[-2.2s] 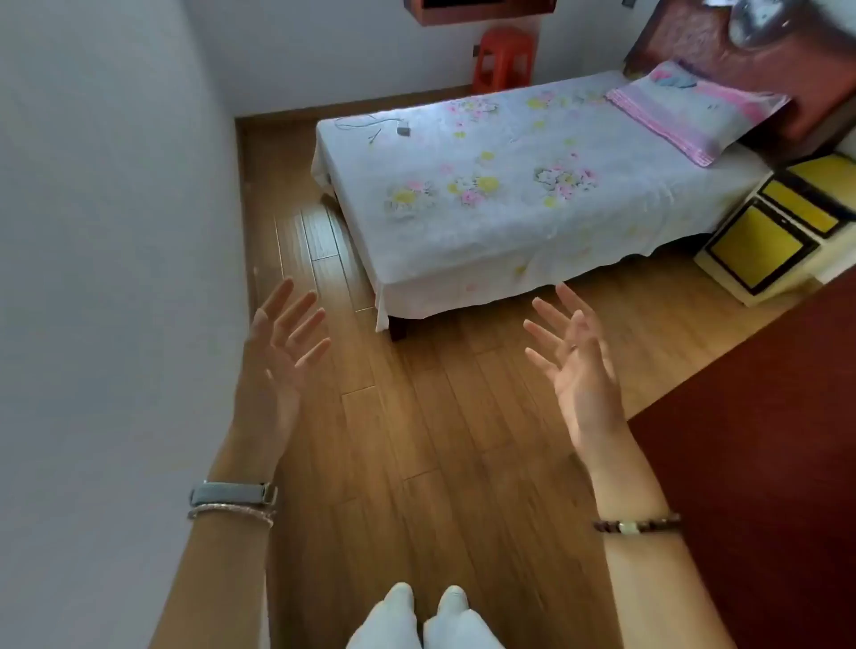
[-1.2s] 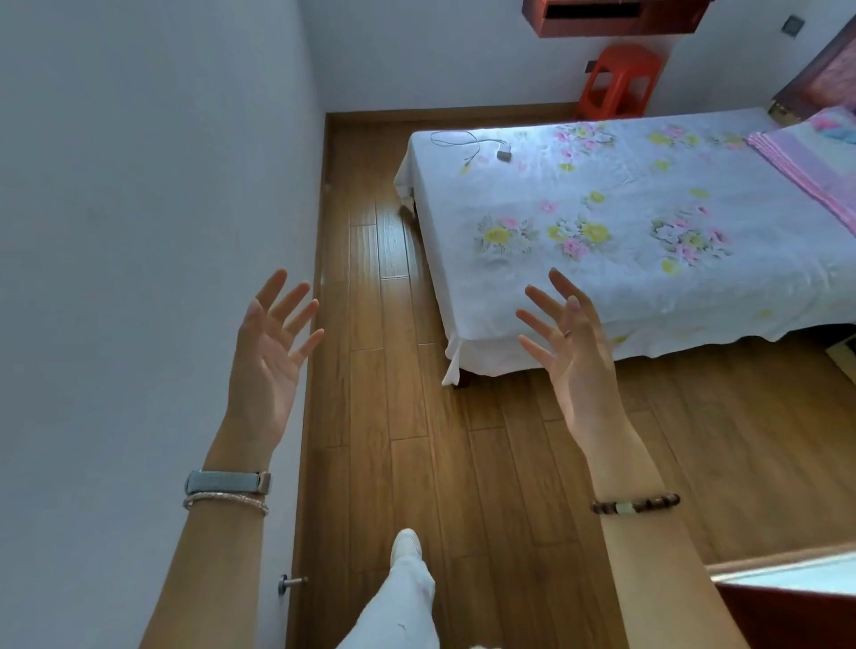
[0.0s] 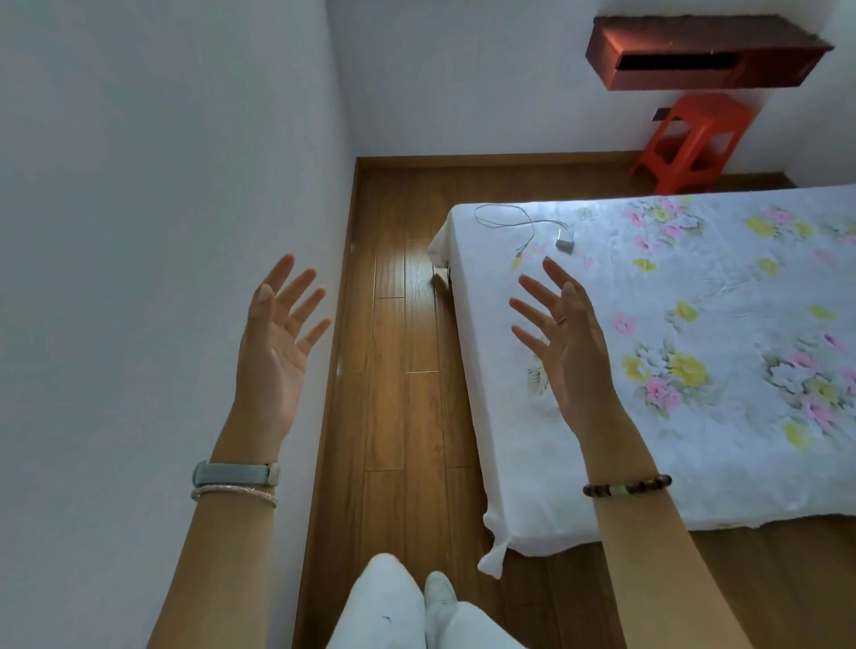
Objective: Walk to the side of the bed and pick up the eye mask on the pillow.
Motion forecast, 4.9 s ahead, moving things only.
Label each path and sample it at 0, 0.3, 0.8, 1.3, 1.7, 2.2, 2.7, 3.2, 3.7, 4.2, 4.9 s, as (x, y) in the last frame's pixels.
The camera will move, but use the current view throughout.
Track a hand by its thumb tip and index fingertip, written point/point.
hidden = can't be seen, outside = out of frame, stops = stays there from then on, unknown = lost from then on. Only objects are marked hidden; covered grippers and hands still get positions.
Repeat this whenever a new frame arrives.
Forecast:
left hand: (268, 291)/(295, 258) (288, 220)/(309, 204) (286, 101)/(310, 100) (333, 53)/(349, 55) (355, 15)/(368, 18) outside outside outside outside outside outside
right hand: (562, 288)/(542, 260) (520, 225)/(504, 212) (472, 119)/(459, 111) (475, 72)/(468, 73) (472, 33)/(469, 36) (469, 0)/(469, 4) outside outside outside outside (827, 3)/outside

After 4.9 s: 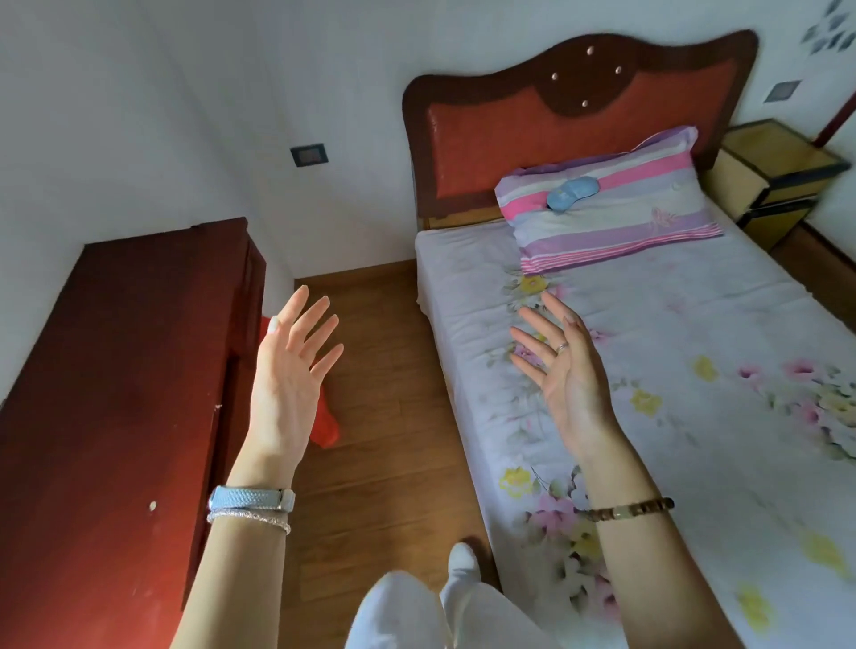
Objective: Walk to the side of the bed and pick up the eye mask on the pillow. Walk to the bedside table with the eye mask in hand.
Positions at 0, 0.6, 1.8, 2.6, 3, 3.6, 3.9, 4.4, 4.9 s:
light blue eye mask with black lining: (572, 193) (572, 193) (572, 193) (572, 193) (572, 193) (571, 179) (580, 143) (585, 88) (583, 100)
left hand: (279, 321)/(307, 287) (308, 163)/(329, 160) (480, 60)/(495, 67) (553, 169)/(557, 168) (552, 188)/(556, 187) (558, 181)/(558, 180) (564, 146)/(565, 149) (579, 102)/(586, 116) (582, 100)/(601, 95)
right hand: (565, 315)/(541, 291) (496, 193)/(486, 177) (579, 97)/(576, 90) (596, 172)/(594, 175) (586, 182)/(584, 178) (582, 176)/(579, 177) (593, 134)/(589, 138) (595, 72)/(594, 71) (590, 100)/(590, 100)

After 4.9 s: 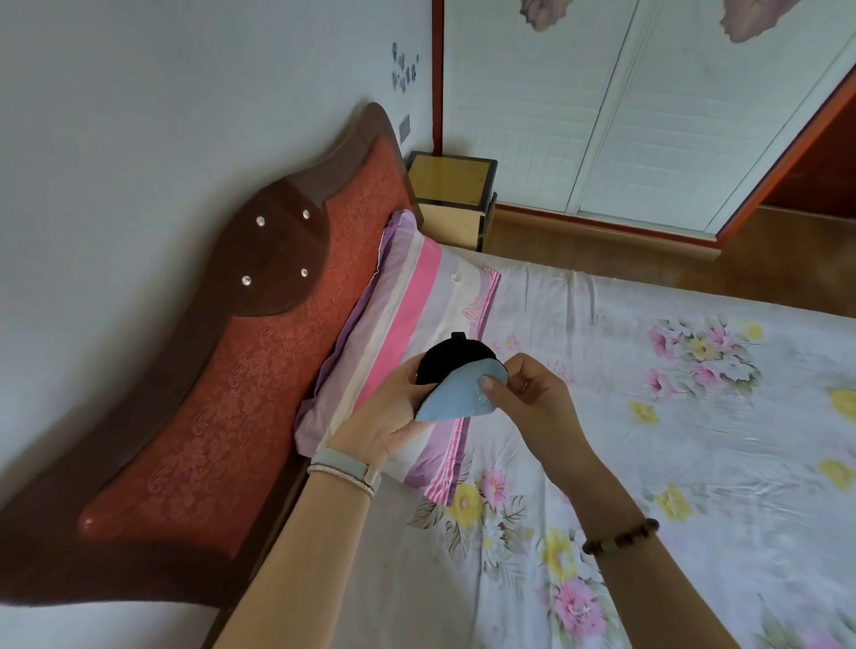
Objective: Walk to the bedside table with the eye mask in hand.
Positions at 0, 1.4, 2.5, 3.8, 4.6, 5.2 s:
light blue eye mask with black lining: (459, 379) (546, 410) outside hidden hidden hidden
left hand: (456, 380)/(470, 350) (532, 387)/(528, 387) outside unknown
right hand: (482, 380)/(496, 392) (589, 410)/(579, 409) outside unknown

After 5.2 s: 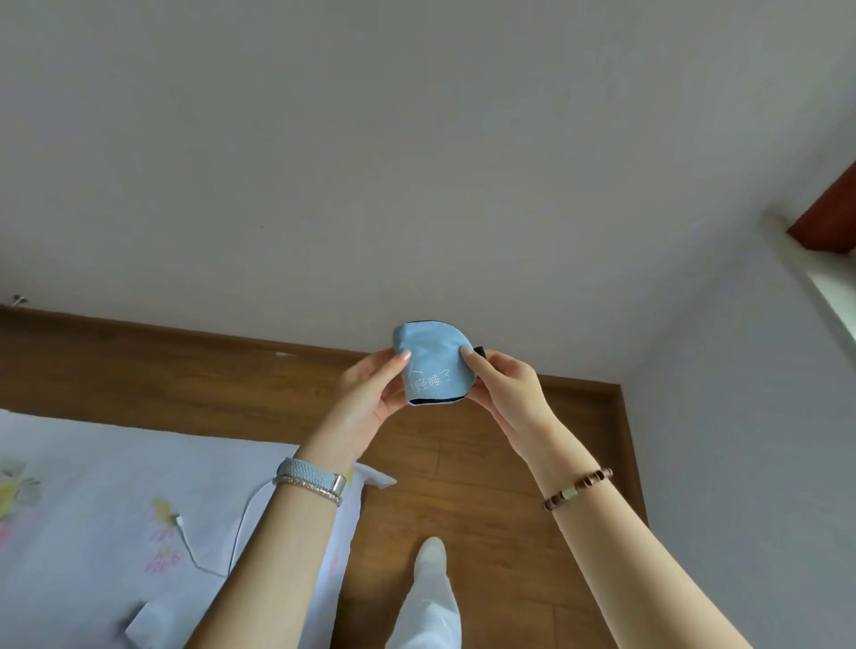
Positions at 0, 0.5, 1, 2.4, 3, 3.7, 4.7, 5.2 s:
light blue eye mask with black lining: (435, 361) (377, 238) (306, 194) outside outside outside outside outside
left hand: (408, 354)/(415, 348) (354, 225)/(361, 229) (286, 186)/(290, 188) outside outside outside outside outside
right hand: (464, 351)/(457, 363) (398, 225)/(394, 238) (320, 180)/(319, 194) (3, 175)/(12, 189) outside outside outside outside

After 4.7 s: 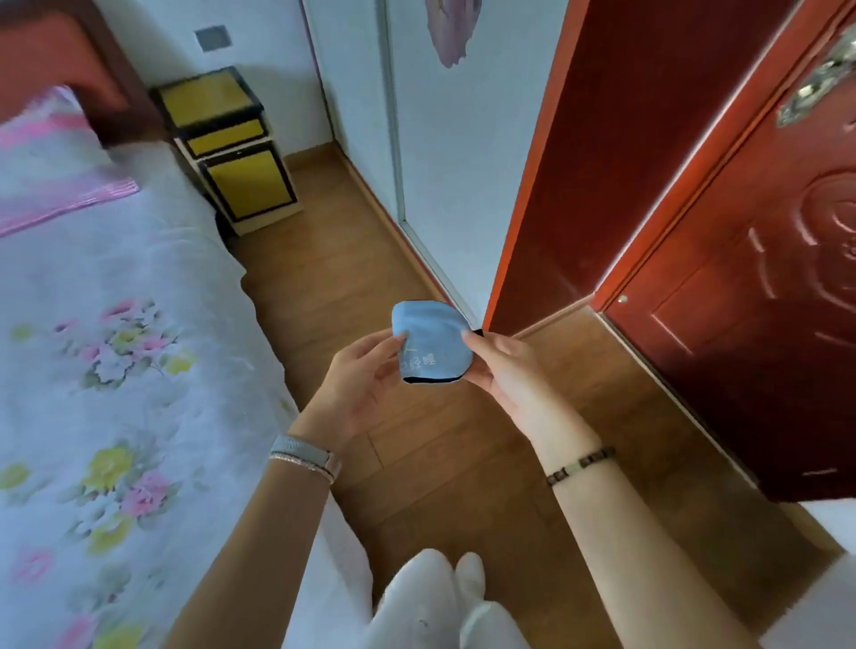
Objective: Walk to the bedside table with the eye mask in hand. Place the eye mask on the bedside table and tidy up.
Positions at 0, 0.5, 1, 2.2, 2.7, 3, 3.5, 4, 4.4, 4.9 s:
light blue eye mask with black lining: (432, 341) (305, 209) (236, 109) outside outside outside (182, 45) (189, 71) (170, 45) (170, 45)
left hand: (401, 334)/(411, 335) (285, 219)/(300, 225) (219, 130)/(231, 132) (147, 11)/(151, 14) (144, 1)/(148, 8) (159, 9)/(160, 16) (176, 56)/(176, 62) (185, 84)/(183, 88) (164, 55)/(168, 61) (126, 19)/(137, 31)
right hand: (461, 334)/(454, 338) (335, 209)/(330, 219) (263, 116)/(264, 131) (179, 3)/(184, 13) outside/(180, 7) (184, 4)/(192, 14) (199, 54)/(204, 60) (204, 77)/(207, 81) (190, 43)/(198, 47) (174, 4)/(180, 14)

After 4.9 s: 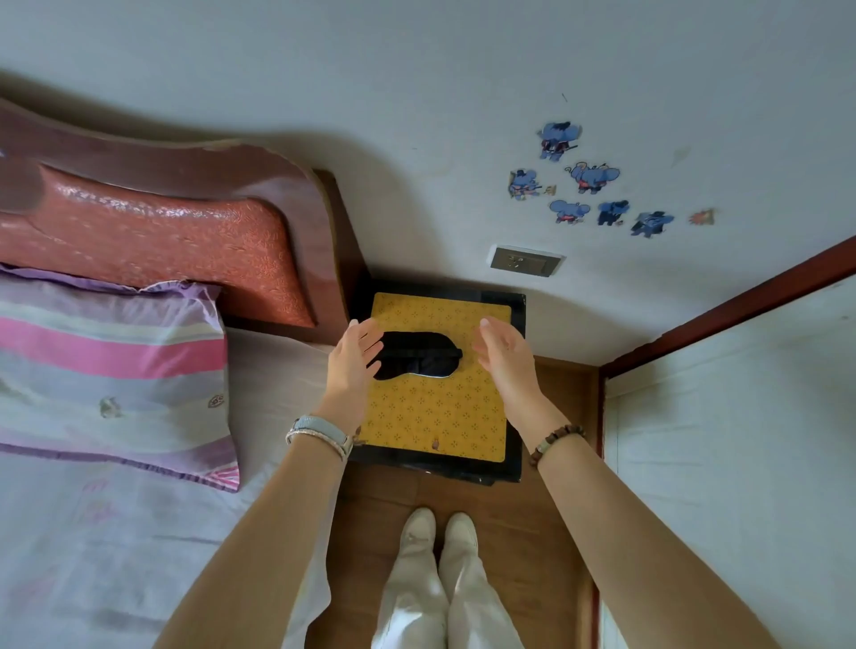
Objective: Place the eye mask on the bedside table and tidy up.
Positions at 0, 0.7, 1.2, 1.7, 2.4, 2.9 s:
light blue eye mask with black lining: (415, 355) (408, 354) (426, 343) (442, 364) (436, 344) (450, 357)
left hand: (358, 326)/(372, 324) (376, 367)/(373, 358) (433, 358)/(421, 344) (428, 366)/(413, 355) (440, 346)/(425, 341) (433, 357)/(437, 345)
right hand: (482, 324)/(483, 319) (447, 352)/(437, 354) (430, 343)/(425, 342) (460, 362)/(465, 357) (440, 351)/(446, 344) (466, 358)/(478, 345)

